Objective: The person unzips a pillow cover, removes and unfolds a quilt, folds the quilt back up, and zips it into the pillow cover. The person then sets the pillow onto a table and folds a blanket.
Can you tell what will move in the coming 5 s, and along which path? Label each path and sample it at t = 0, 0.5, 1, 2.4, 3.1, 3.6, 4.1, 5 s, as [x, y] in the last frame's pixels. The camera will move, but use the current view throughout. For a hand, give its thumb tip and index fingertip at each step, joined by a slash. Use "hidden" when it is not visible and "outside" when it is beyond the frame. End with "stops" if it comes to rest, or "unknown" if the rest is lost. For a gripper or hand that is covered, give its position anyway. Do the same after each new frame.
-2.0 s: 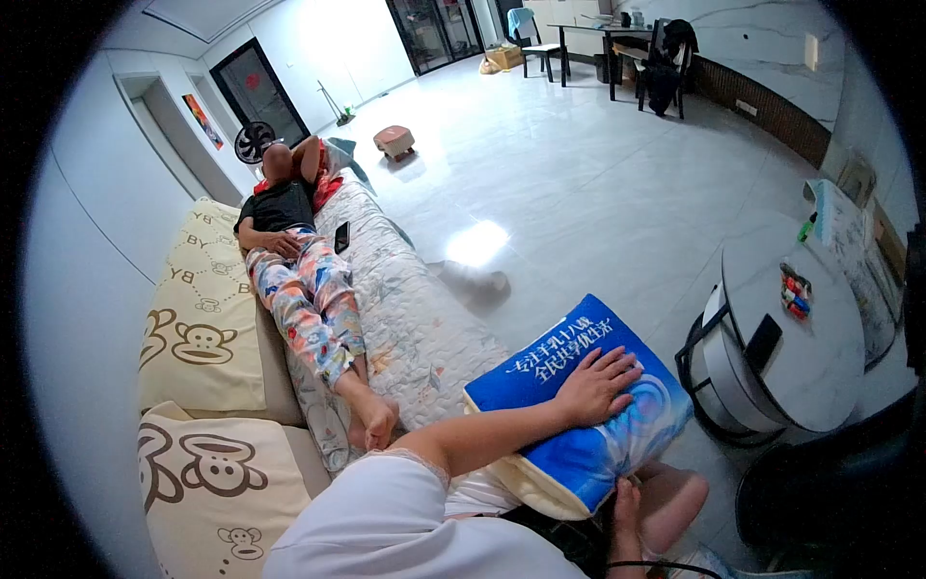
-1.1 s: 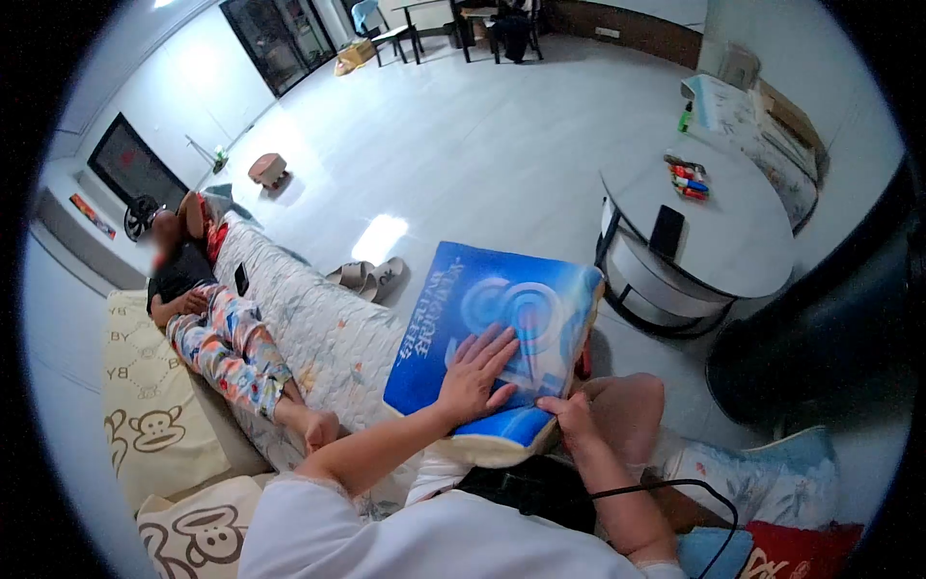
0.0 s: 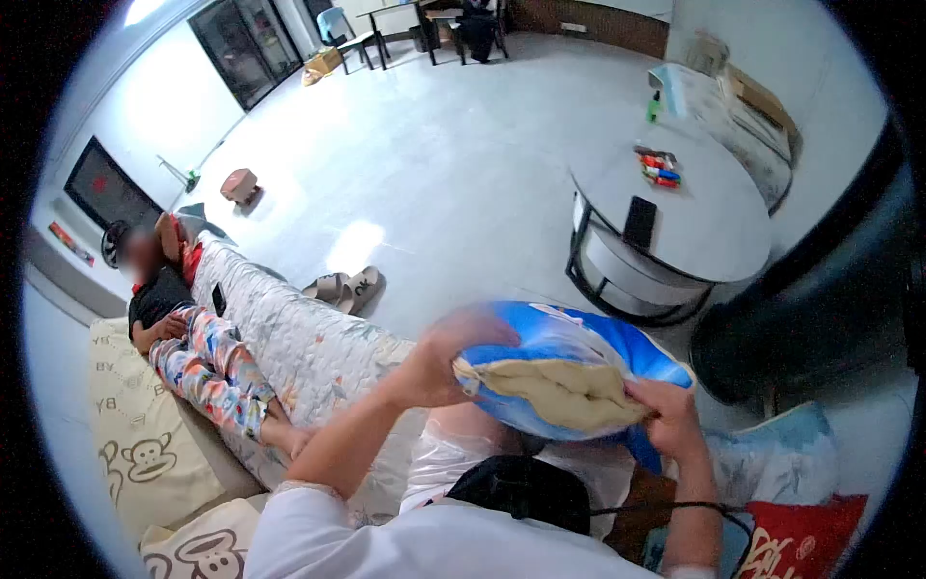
blue zippered pillow-quilt with cream lining: [572, 376] [464, 403] [481, 404] [476, 423] [483, 422] [467, 436] [474, 434] [481, 436]
left hand: [504, 393]/[510, 346] [449, 380]/[444, 299] [467, 372]/[456, 305] [478, 382]/[451, 307] [489, 386]/[462, 310] [462, 360]/[454, 328] [442, 336]/[446, 329] [430, 335]/[412, 341]
right hand: [645, 410]/[629, 384] [572, 406]/[571, 375] [580, 407]/[581, 374] [553, 448]/[579, 342] [553, 444]/[584, 345] [564, 393]/[576, 355] [564, 389]/[576, 384] [576, 395]/[578, 386]

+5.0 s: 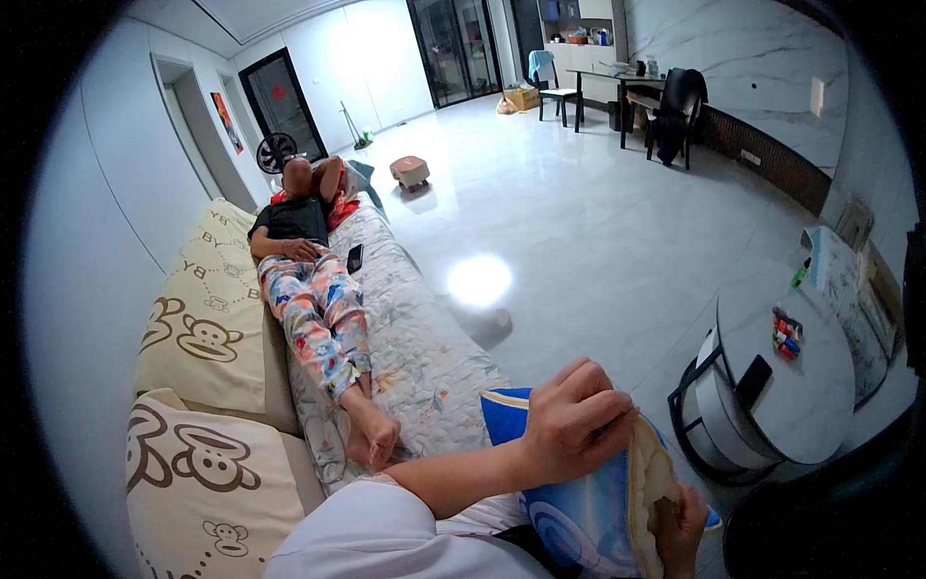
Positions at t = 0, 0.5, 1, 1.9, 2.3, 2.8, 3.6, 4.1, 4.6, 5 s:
blue zippered pillow-quilt with cream lining: [596, 499] [595, 498] [620, 487] [673, 520] [612, 491] [628, 471] [664, 431] [608, 497] [602, 489] [601, 479]
left hand: [633, 409]/[622, 409] [627, 408]/[618, 405] [594, 383]/[587, 390] [671, 424]/[658, 434] [543, 372]/[540, 376] [573, 386]/[575, 362] [484, 337]/[475, 333] [519, 402]/[534, 390] [485, 365]/[490, 353] [409, 293]/[411, 275]
right hand: [664, 499]/[668, 493] [660, 494]/[662, 489] [674, 474]/[688, 458] [668, 463]/[681, 449] [723, 463]/[726, 458] [737, 435]/[730, 429] [826, 431]/[836, 424] [714, 551]/[730, 539] outside/[689, 550] unknown

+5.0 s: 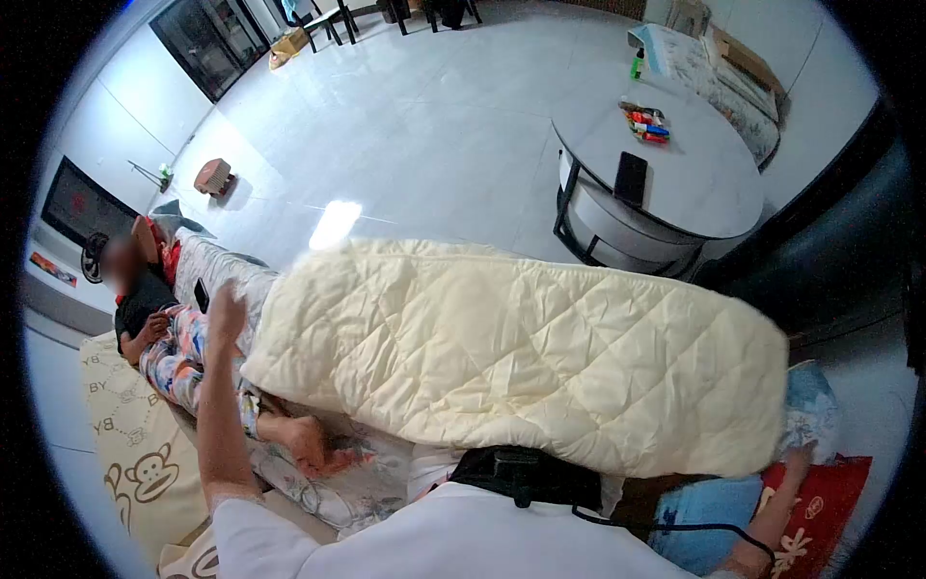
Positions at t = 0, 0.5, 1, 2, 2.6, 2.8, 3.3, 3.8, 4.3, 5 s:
blue zippered pillow-quilt with cream lining: [514, 359] [521, 357] [500, 342] [454, 405] [495, 394] [498, 370] [499, 384] [605, 401] [543, 386] [501, 389]
left hand: [239, 296]/[231, 279] [509, 297]/[501, 272] [373, 399]/[366, 385] [233, 435]/[226, 429] [288, 249]/[285, 249] [268, 211]/[273, 205] [301, 371]/[308, 355] [249, 338]/[250, 327] [280, 375]/[282, 369] [335, 462]/[338, 443]
right hand: [797, 437]/[811, 426] [633, 307]/[638, 292] [698, 351]/[696, 341] [652, 427]/[652, 392] [739, 268]/[735, 250] [756, 244]/[748, 228] [701, 401]/[709, 376] [807, 375]/[811, 358] [715, 441]/[724, 417] [623, 518]/[626, 507]

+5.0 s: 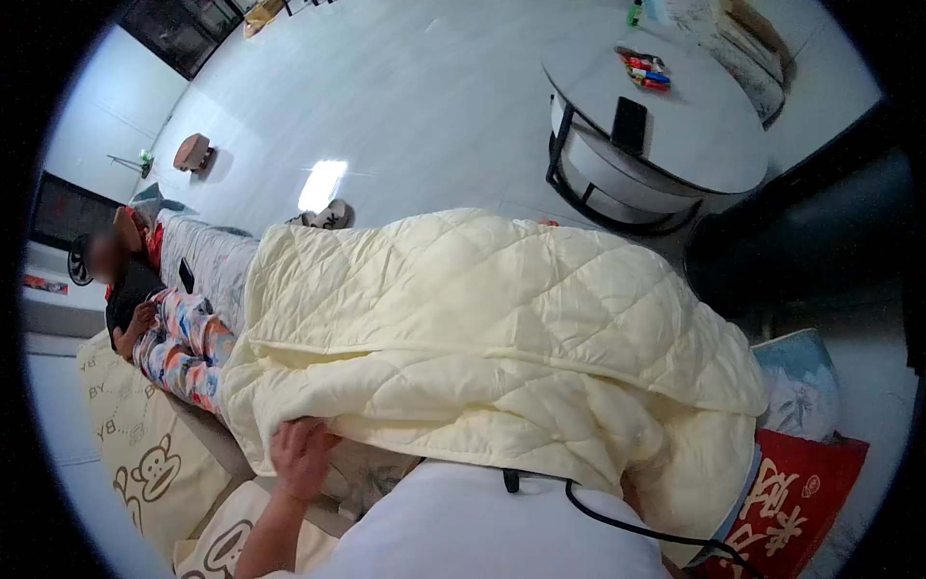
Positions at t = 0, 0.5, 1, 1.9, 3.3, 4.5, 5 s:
blue zippered pillow-quilt with cream lining: [492, 355] [504, 352] [530, 279] [550, 318] [511, 298] [448, 306] [459, 296]
left hand: [322, 443]/[322, 424] [299, 437]/[296, 417] [295, 153]/[285, 132] [591, 297]/[590, 285] [567, 313]/[563, 301] [341, 321]/[306, 315] [259, 282]/[252, 276]
right hand: [622, 489]/[625, 478] [652, 481]/[649, 472] [787, 240]/[792, 218] [758, 387]/[760, 400] [674, 349]/[681, 330] [591, 304]/[600, 269] [597, 304]/[605, 270]

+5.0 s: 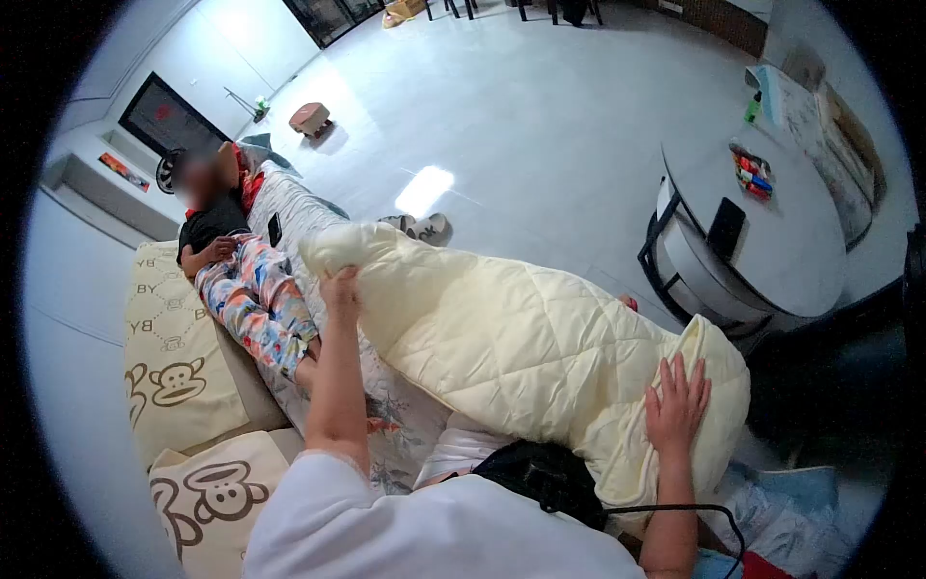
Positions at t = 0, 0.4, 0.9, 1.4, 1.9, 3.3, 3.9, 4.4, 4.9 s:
blue zippered pillow-quilt with cream lining: [535, 347] [574, 362] [590, 370] [646, 386] [673, 412] [528, 377] [519, 380] [473, 380] [484, 369]
left hand: [353, 268]/[348, 260] [466, 389]/[475, 376] [453, 289]/[443, 308] [652, 303]/[630, 259] [733, 475]/[745, 447] [539, 456]/[554, 446] [575, 231]/[574, 254] [585, 230]/[577, 253] [580, 249]/[580, 232]

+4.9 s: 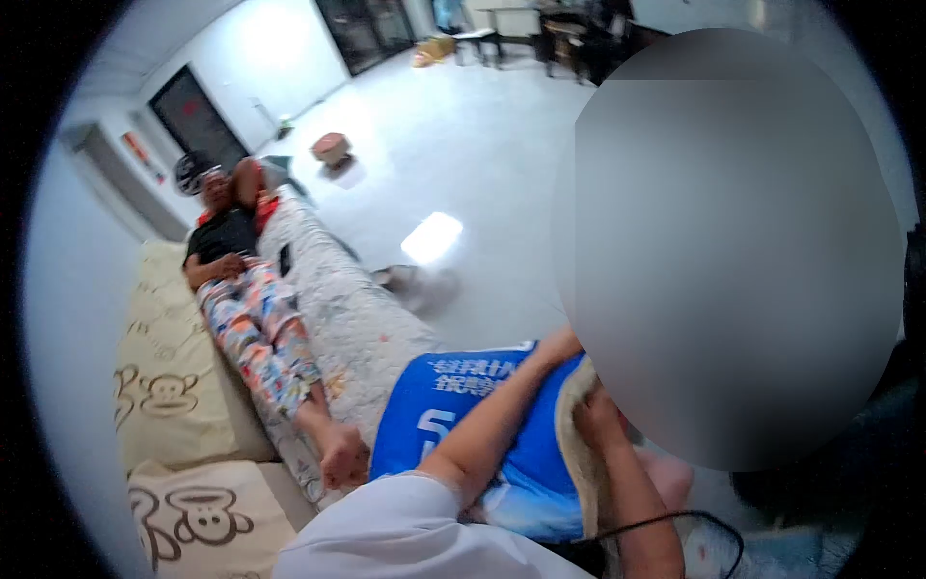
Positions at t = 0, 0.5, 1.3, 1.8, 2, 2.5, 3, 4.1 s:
blue zippered pillow-quilt with cream lining: [489, 441] [510, 429] [516, 424] [516, 423] [518, 422] [519, 423] [506, 428] [518, 419]
left hand: [593, 333]/[594, 315] [588, 340]/[584, 341] [590, 327]/[587, 328] [590, 328]/[590, 332] [593, 327]/[593, 331] [586, 318]/[585, 323] stops
right hand: [564, 394]/[577, 365] [566, 384]/[568, 370] [603, 329]/[607, 331] [611, 336]/[612, 337] [611, 338]/[613, 339] [613, 347]/[612, 342] [578, 369]/[579, 352] [592, 379]/[588, 365]

